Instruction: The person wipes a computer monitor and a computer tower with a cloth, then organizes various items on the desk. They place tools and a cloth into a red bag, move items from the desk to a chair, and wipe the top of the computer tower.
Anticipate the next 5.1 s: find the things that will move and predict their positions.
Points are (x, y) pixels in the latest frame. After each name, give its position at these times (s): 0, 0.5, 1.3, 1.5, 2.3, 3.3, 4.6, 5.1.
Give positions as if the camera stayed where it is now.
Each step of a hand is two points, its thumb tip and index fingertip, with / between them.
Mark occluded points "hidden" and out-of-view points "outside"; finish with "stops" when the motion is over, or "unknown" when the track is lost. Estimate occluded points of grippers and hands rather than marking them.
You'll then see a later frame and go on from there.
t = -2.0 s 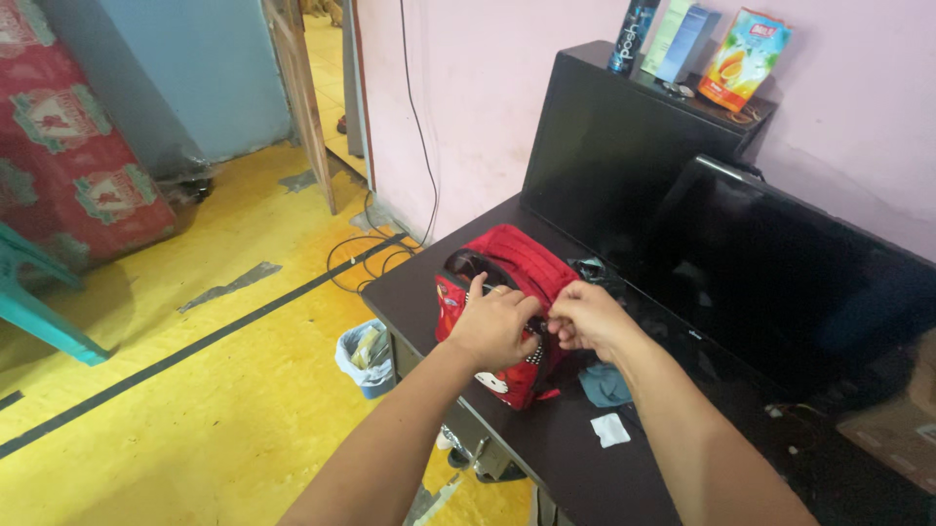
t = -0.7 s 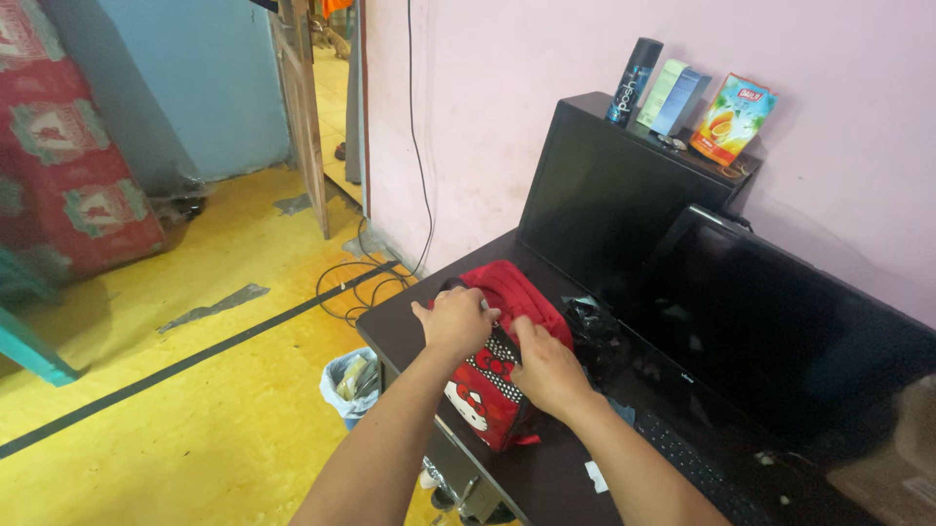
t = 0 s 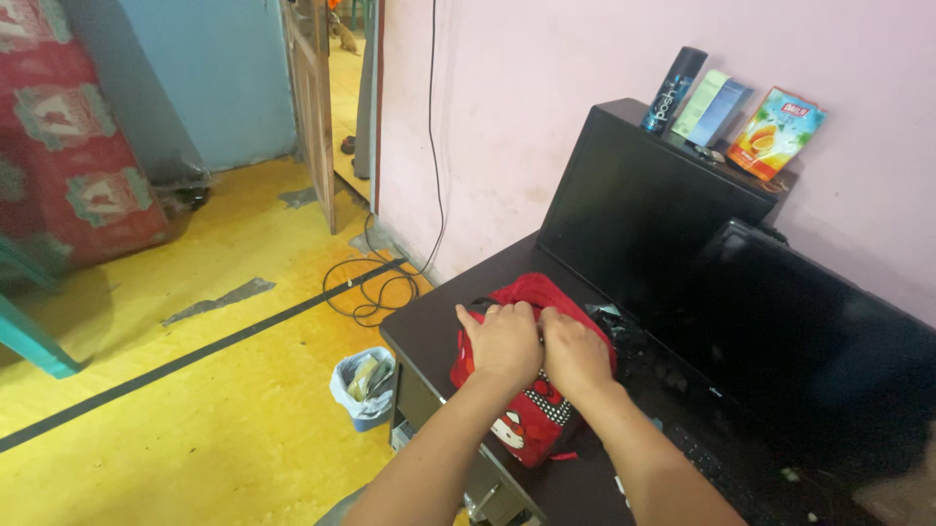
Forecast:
left hand: (530, 324)/(523, 322) (543, 319)/(527, 316) (514, 350)/(515, 336) (499, 335)/(514, 333) (568, 397)/(537, 379) (559, 420)/(532, 407) (528, 361)/(512, 378) (517, 334)/(504, 356)
right hand: (550, 333)/(548, 327) (543, 347)/(558, 333) (531, 350)/(536, 342) (549, 365)/(550, 360) (564, 381)/(565, 373) (498, 326)/(500, 322) (463, 301)/(464, 299) (510, 322)/(516, 289)

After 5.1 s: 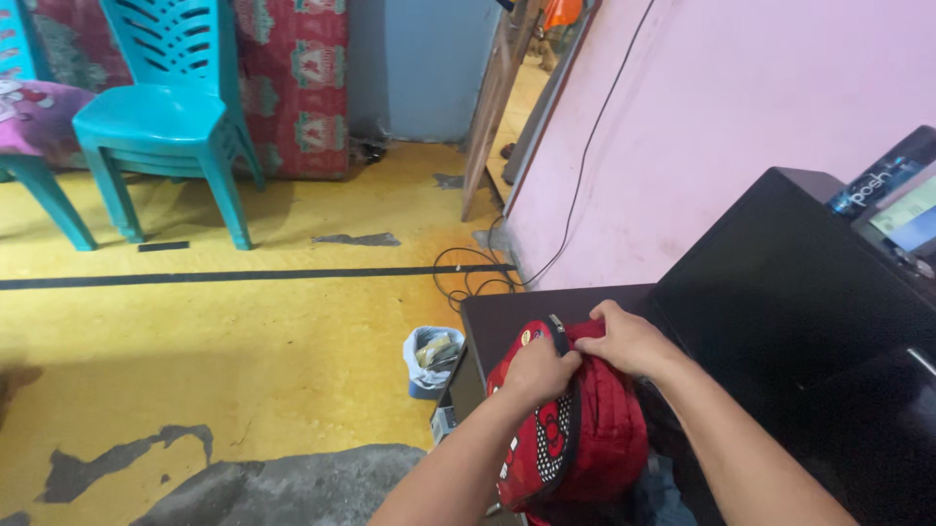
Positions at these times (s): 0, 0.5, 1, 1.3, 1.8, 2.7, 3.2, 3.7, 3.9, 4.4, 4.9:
red Hello Kitty backpack: (570, 416) (510, 339) (382, 167) (296, 105) (203, 71) (188, 64) (187, 84) (172, 70) (172, 72) hidden hidden
left hand: (578, 354)/(557, 370) (525, 250)/(525, 272) (368, 73)/(374, 102) (264, 28)/(272, 53) (177, 2)/(189, 20) (179, 47)/(182, 59) (186, 89)/(187, 98) (193, 84)/(201, 100) (218, 83)/(228, 101) (268, 111)/(272, 132) (270, 173)/(261, 193)
right hand: (577, 341)/(599, 314) (548, 231)/(547, 217) (380, 56)/(382, 45) (264, 11)/(263, 2) outside (171, 30)/(175, 25) (168, 58)/(179, 53) (182, 54)/(196, 56) (220, 61)/(234, 66) (277, 118)/(287, 125) (254, 184)/(271, 193)

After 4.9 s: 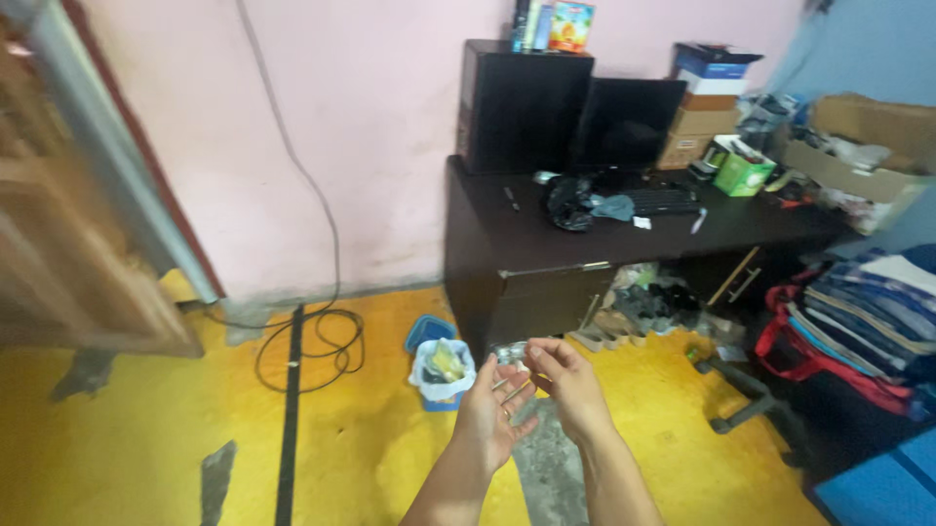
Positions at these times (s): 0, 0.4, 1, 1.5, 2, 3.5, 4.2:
small white paper piece: (642, 222) (642, 222) (642, 222) (642, 222) (640, 225) (728, 210) (728, 210)
black plastic bag: (567, 203) (567, 203) (567, 203) (567, 203) (567, 203) (564, 200) (609, 148)
left hand: (491, 360)/(510, 373) (531, 288)/(545, 299) (554, 220)/(564, 230) (595, 215)/(598, 223) (607, 218)/(608, 225) (570, 207)/(559, 202) (570, 131)/(567, 145)
right hand: (539, 352)/(532, 345) (603, 301)/(597, 299) (615, 240)/(618, 242) (651, 247)/(657, 248) (636, 242)/(642, 244) (590, 204)/(588, 194) (635, 133)/(630, 124)

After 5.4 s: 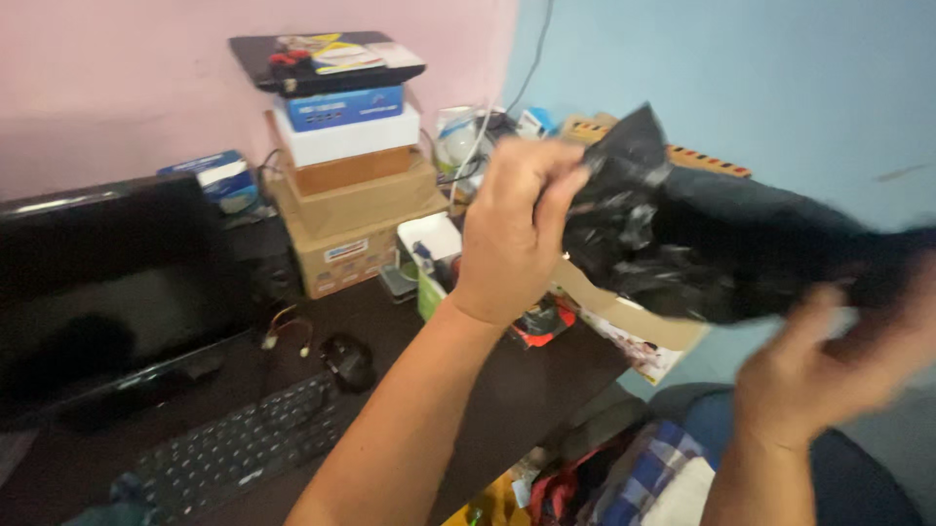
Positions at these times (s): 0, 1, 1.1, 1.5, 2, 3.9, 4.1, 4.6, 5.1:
black plastic bag: (717, 241) (582, 318) (570, 358) (588, 292) (640, 371) hidden hidden hidden hidden
blue cloth: (114, 511) (114, 511) (114, 511) (114, 511) (114, 511) (114, 511) (114, 511) outside outside
left hand: (567, 186)/(560, 174) (570, 331)/(543, 220) (586, 340)/(568, 239) (567, 248)/(553, 224) (647, 317)/(660, 326) (460, 320)/(454, 317) (343, 356)/(337, 353) outside outside
right hand: (816, 302)/(836, 273) (625, 283)/(618, 273) (599, 287)/(589, 283) (644, 318)/(689, 288) (677, 339)/(671, 331) (571, 260)/(582, 262) (396, 322)/(400, 302) outside/(83, 486) (45, 485)/(51, 474)

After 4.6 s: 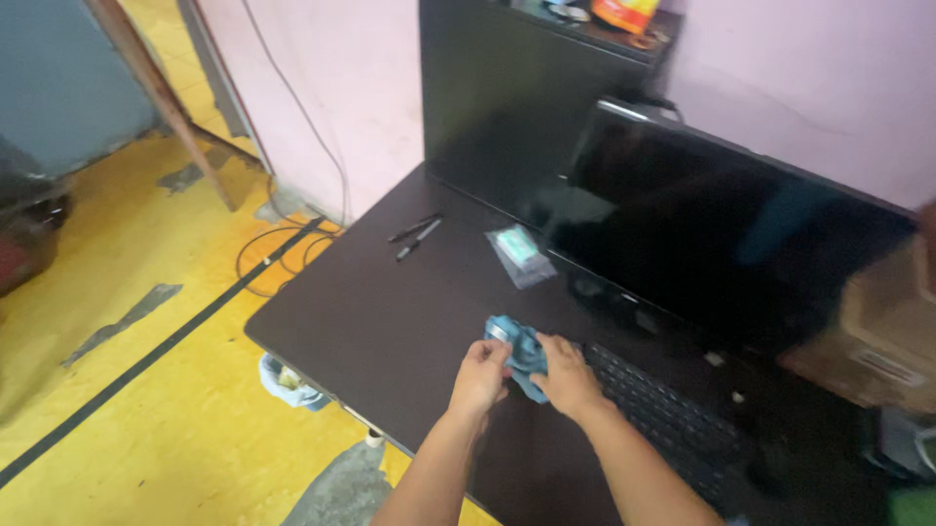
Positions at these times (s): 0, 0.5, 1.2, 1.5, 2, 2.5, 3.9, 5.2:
blue cloth: (519, 354) (515, 302) (503, 224) stops
pair of pens: (417, 234) (417, 234) (417, 234) (441, 219) (451, 148) outside (426, 292) (415, 162)
orange air freshener pouch: (626, 13) (626, 13) (626, 13) (626, 13) (626, 13) outside (441, 211) (449, 68)
left hand: (508, 347)/(506, 348) (484, 302)/(480, 301) (430, 252)/(419, 226) (428, 251)/(425, 249) (468, 165)/(468, 180) (559, 9)/(561, 28) (433, 295)/(425, 298) outside
right hand: (532, 378)/(540, 333) (515, 302)/(518, 296) (497, 271)/(503, 252) (482, 248)/(488, 239) (498, 129)/(501, 123) outside (454, 222)/(458, 209) outside

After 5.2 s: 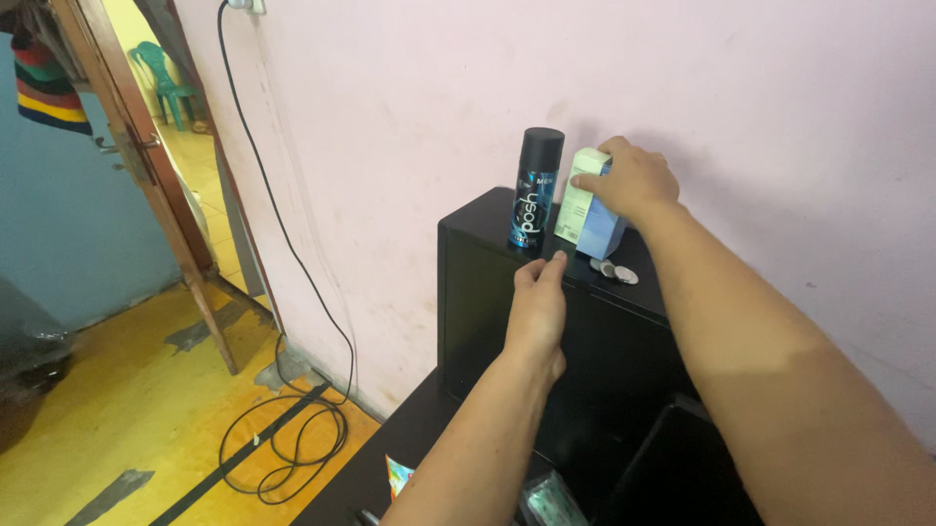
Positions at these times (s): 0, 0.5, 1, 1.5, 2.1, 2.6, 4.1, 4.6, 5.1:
pair of green and blue cartons: (592, 205) (610, 173) (503, 344) (468, 449) (450, 499) stops
black Posh spray can: (535, 190) (535, 190) (535, 190) (535, 190) (535, 190) (540, 196) outside outside outside
left hand: (561, 255)/(545, 261) (535, 263)/(523, 266) (453, 333)/(457, 336) (426, 395)/(432, 397) (443, 347)/(450, 348) (519, 238)/(513, 246) outside outside outside
right hand: (575, 188)/(603, 160) (599, 161)/(635, 118) (498, 325)/(517, 288) (463, 446)/(473, 413) (495, 358)/(507, 352) (528, 190)/(563, 120) outside outside outside

